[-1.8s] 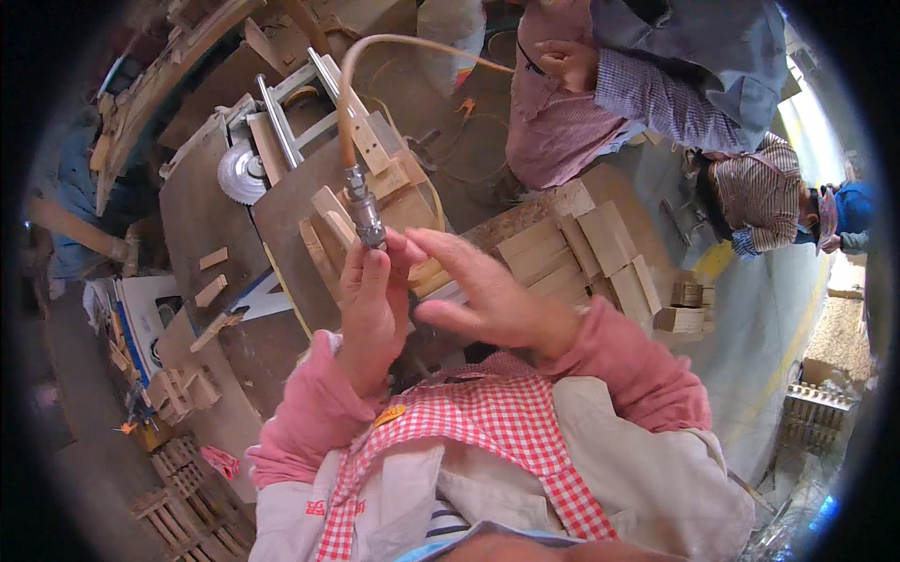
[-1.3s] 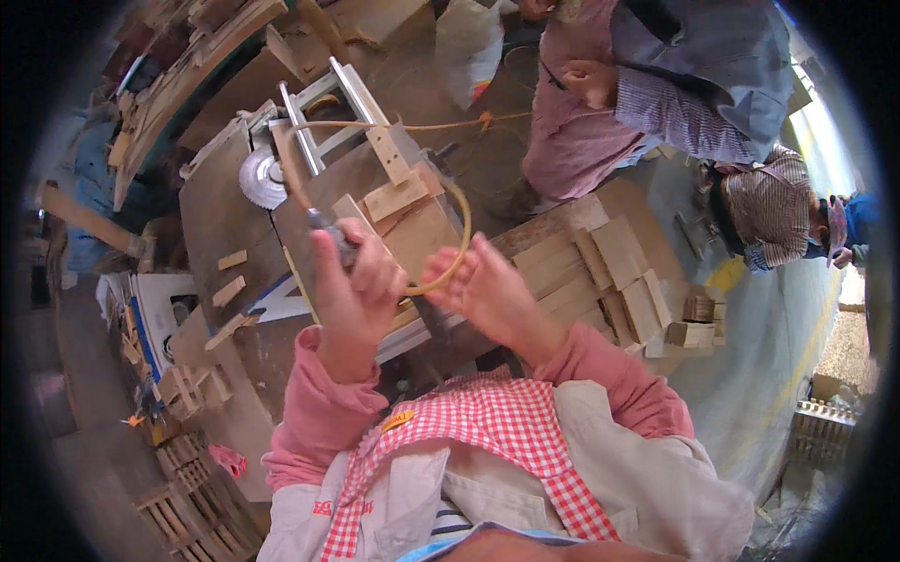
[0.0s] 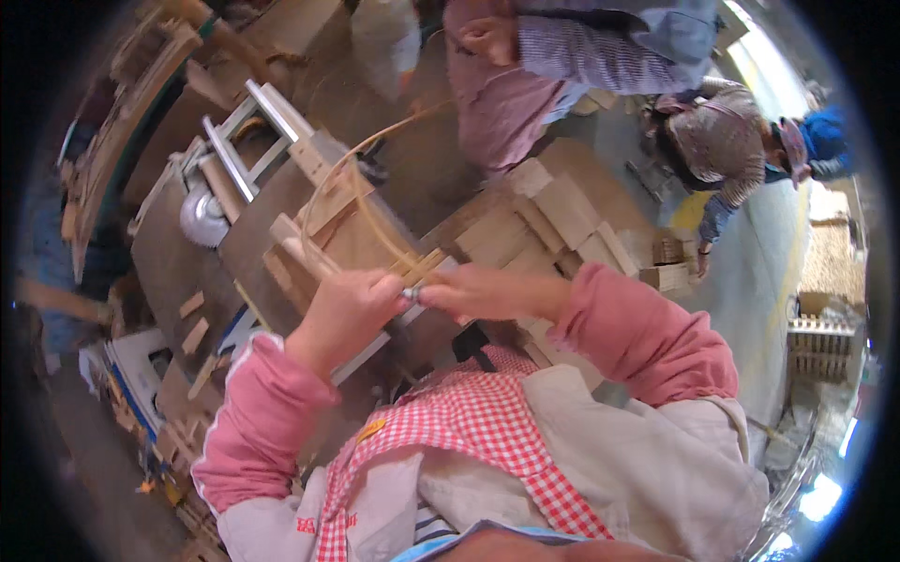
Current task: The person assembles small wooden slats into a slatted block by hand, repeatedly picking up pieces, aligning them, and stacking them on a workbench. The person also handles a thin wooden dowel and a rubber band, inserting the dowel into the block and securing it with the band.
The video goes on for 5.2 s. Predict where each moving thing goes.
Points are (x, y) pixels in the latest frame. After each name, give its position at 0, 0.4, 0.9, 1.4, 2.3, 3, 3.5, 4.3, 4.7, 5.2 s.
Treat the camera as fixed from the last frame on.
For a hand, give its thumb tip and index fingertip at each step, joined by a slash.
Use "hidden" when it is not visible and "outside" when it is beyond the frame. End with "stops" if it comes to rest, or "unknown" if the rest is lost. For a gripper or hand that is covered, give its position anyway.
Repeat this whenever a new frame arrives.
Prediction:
orange air hose with metal coupler: (411, 295) (406, 290) (378, 250) (390, 281) (355, 221) (277, 217) (379, 295) (391, 273) (405, 40) (338, 49)
left hand: (398, 303)/(394, 289) (405, 310)/(392, 305) (390, 269)/(377, 276) (382, 293)/(372, 277) (268, 217)/(260, 202) (282, 219)/(294, 216) (357, 316)/(353, 312) (374, 297)/(372, 288) (324, 108)/(306, 117) (337, 22)/(337, 16)
right hand: (419, 292)/(427, 298) (414, 299)/(420, 289) (386, 244)/(399, 252) (385, 270)/(392, 290) (361, 226)/(350, 232) (297, 225)/(273, 197) (411, 307)/(425, 280) (414, 289)/(429, 256) (454, 51)/(456, 27) (485, 131)/(488, 108)

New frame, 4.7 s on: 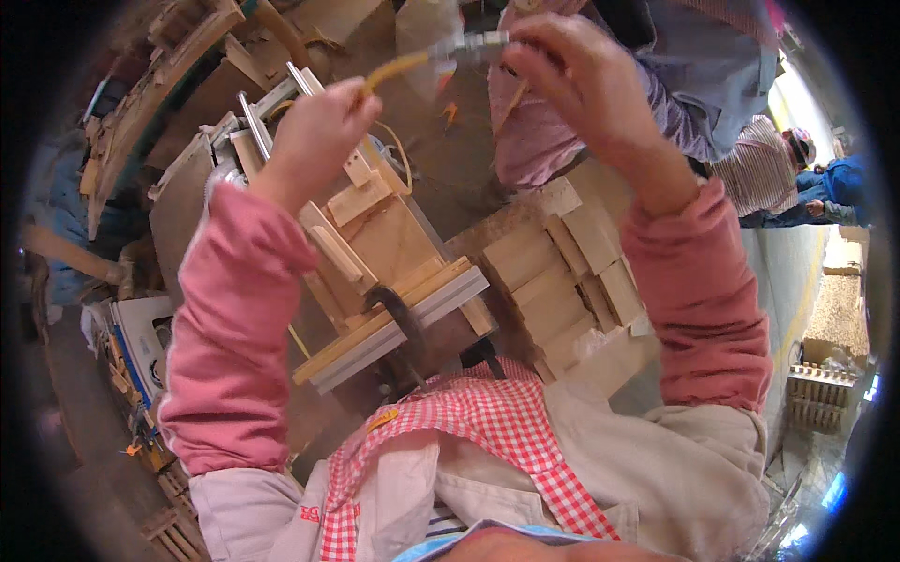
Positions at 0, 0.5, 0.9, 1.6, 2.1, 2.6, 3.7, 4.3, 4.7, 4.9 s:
orange air hose with metal coupler: (464, 48) (390, 45) (375, 35) hidden hidden hidden hidden hidden hidden hidden
bundle of short wooden slats: (205, 309) (205, 309) (205, 309) (205, 309) (205, 309) (210, 303) (192, 392) (194, 425) stops
left hand: (373, 102)/(354, 109) (394, 18)/(394, 12) (351, 97)/(355, 92) (331, 392)/(329, 375) (302, 482)/(296, 473) (263, 467)/(259, 460) (199, 395)/(202, 382) (209, 423)/(213, 417) (202, 427)/(216, 417) (209, 424)/(218, 411)
right hand: (516, 68)/(520, 45) (531, 150)/(536, 128) (530, 136)/(533, 128) (381, 184)/(386, 162) (254, 325)/(242, 305) (227, 302)/(211, 275) (213, 400)/(212, 388) (199, 429)/(199, 409) (198, 420)/(201, 410) (199, 416)/(203, 408)

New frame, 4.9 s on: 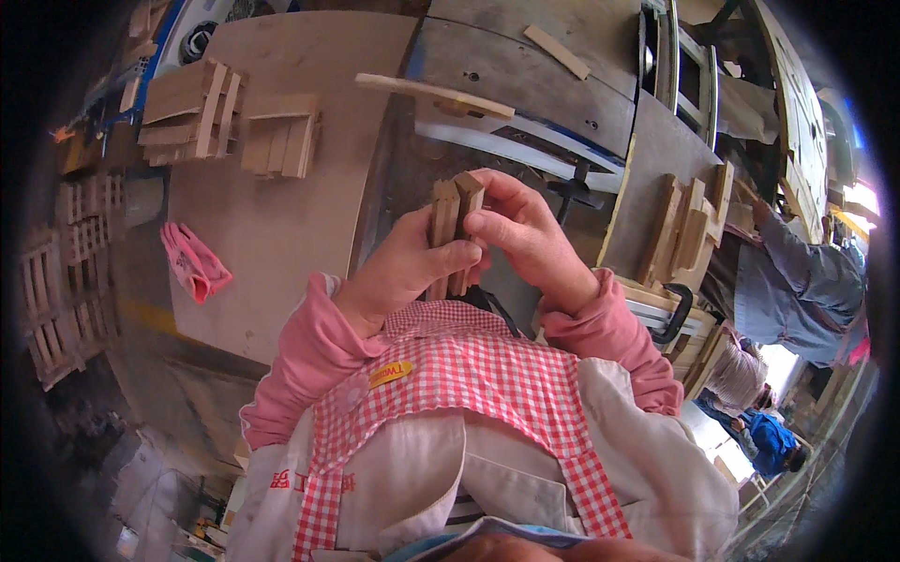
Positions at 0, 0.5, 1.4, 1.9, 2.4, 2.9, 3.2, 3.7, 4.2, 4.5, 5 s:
bundle of short wooden slats: (453, 225) (469, 211) (435, 267) (356, 207) (324, 184) (282, 219) (248, 219) (222, 242) (215, 151) (286, 180) (286, 134)
left hand: (479, 247)/(482, 229) (491, 261)/(488, 229) (436, 309)/(459, 293) (343, 234)/(353, 207) (293, 201)/(290, 182) (326, 242)/(319, 225) (291, 223)/(287, 200) (269, 249)/(260, 223) (240, 150)/(243, 138) (294, 205)/(293, 184) (246, 144)/(241, 141)
right hand: (465, 215)/(453, 196) (468, 226)/(455, 187) (461, 280)/(434, 249) (359, 230)/(374, 199) (362, 207)/(363, 186) (312, 211)/(312, 183) (298, 241)/(298, 201) (337, 112)/(349, 83) (337, 125)/(352, 107) (313, 197)/(323, 171) (321, 137)/(320, 145)

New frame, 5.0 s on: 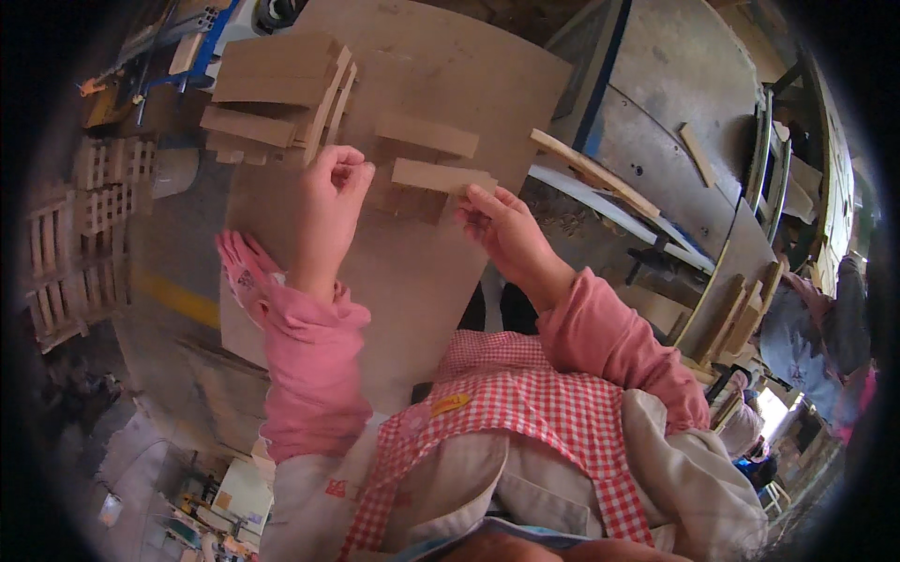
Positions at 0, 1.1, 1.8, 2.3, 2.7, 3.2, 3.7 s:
bundle of short wooden slats: (442, 178) (424, 146) (429, 160) (426, 162) (426, 162) hidden hidden
single thin wooden slat: (697, 155) (697, 155) (697, 155) (697, 155) (683, 140) (685, 341) (690, 329)
left hand: (374, 169)/(365, 162) (402, 165)/(422, 114) (391, 172)/(371, 137) (369, 188)/(340, 151) (454, 239)/(455, 191) (682, 320)/(677, 310) (683, 323)/(677, 321)
right hand: (473, 187)/(464, 192) (440, 182)/(437, 116) (452, 197)/(463, 185) (600, 202)/(604, 185) (687, 164)/(688, 158) (687, 358)/(687, 347) (721, 422)/(723, 411)

